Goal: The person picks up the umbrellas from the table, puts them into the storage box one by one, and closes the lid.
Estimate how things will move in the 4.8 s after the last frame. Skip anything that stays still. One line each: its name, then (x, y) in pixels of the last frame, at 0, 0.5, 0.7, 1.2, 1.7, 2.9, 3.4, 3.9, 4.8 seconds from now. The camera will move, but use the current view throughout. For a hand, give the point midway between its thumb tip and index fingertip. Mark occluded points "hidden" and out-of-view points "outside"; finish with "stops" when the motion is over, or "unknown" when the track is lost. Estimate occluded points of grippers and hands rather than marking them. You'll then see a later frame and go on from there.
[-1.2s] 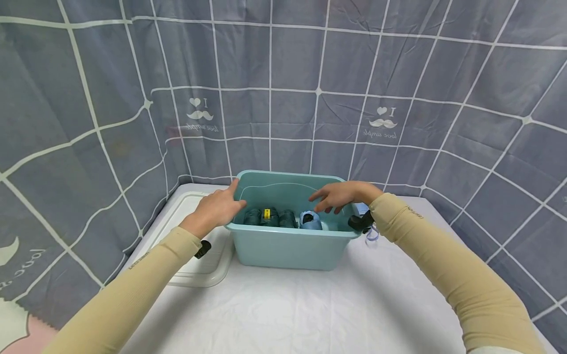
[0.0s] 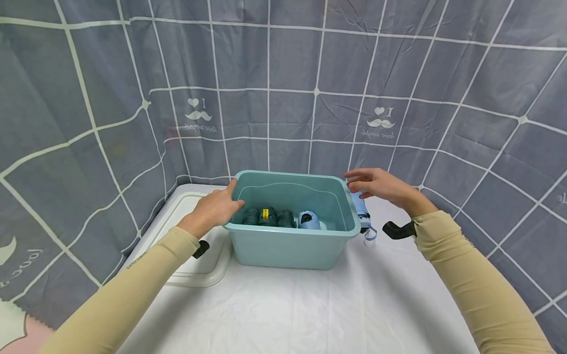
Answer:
light blue folded umbrella with black trim and strap: (361, 209) (361, 209) (361, 209) (361, 209) (361, 209) (360, 208) (361, 207) (363, 208) (366, 193)
right hand: (344, 182) (360, 183) (362, 184) (363, 188) (361, 193) (356, 202) (355, 201) (358, 201) (367, 186)

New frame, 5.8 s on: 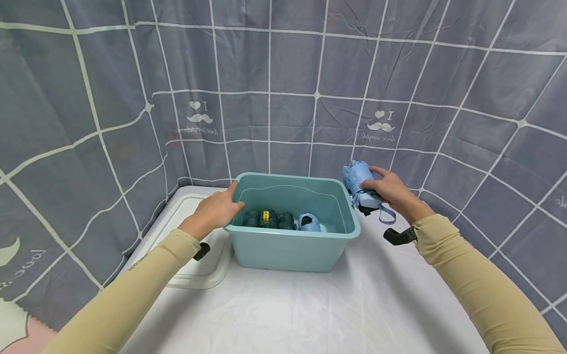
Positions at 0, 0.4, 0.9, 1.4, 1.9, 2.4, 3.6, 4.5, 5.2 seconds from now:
light blue folded umbrella with black trim and strap: (361, 186) (357, 186) (344, 192) (333, 200) (330, 207) (327, 211) (313, 218) (320, 218) (321, 219)
right hand: (363, 175) (354, 175) (338, 181) (324, 190) (317, 197) (318, 210) (310, 221) (320, 221) (310, 204)

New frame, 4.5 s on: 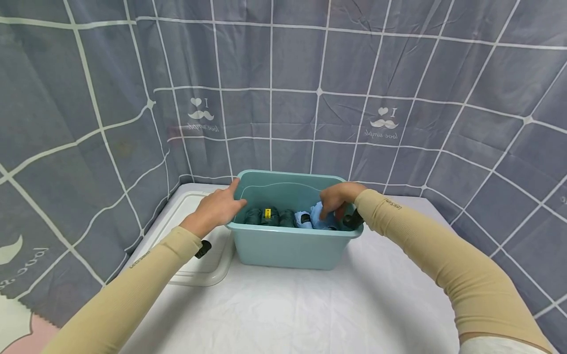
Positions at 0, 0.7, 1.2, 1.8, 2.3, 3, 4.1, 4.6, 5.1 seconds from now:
right hand: (323, 219) (313, 202) (329, 184) (350, 179) (354, 185) (352, 191) unknown

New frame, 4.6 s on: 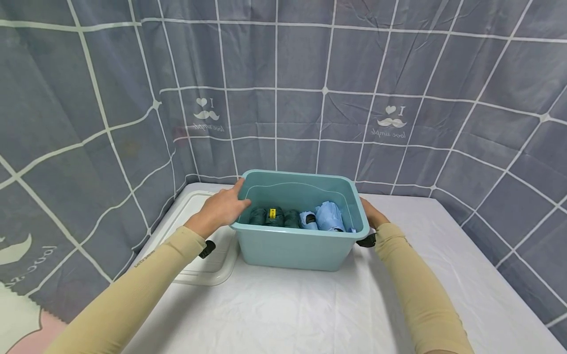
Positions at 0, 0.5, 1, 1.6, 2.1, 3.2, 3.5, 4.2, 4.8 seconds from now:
periwinkle folded umbrella with rounded handle: hidden hidden hidden (367, 202) (372, 194) (362, 188) (352, 189) (328, 195) (316, 203)

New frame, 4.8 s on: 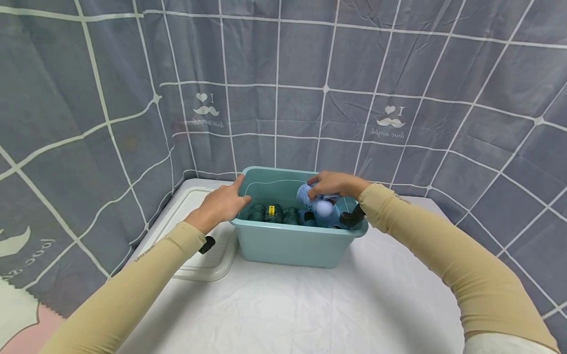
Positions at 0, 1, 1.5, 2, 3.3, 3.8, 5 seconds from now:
periwinkle folded umbrella with rounded handle: (315, 201) (307, 211) stops
left hand: (243, 185) (243, 185) (243, 184) (243, 184) (242, 184) (242, 183) (203, 201)
right hand: (305, 191) (297, 205) (302, 203) (317, 188) (348, 198) stops

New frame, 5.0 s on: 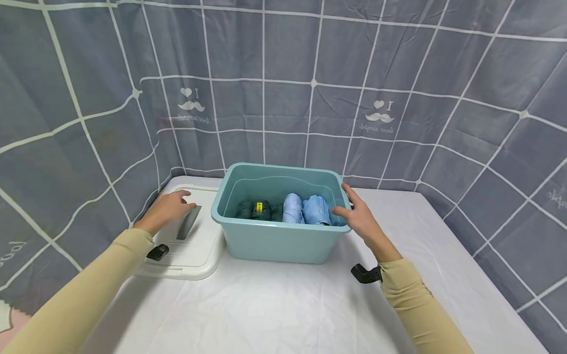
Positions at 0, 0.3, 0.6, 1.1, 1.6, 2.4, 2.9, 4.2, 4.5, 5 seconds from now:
white box lid with gray handle: (183, 228) (183, 228) (182, 227) (183, 227) (184, 226) (177, 203) (176, 180) (226, 163) (241, 172) (261, 184)
left hand: (189, 199) (188, 207) (188, 212) (187, 218) (186, 217) (178, 190) (175, 167) (221, 148) (236, 155) (257, 168)

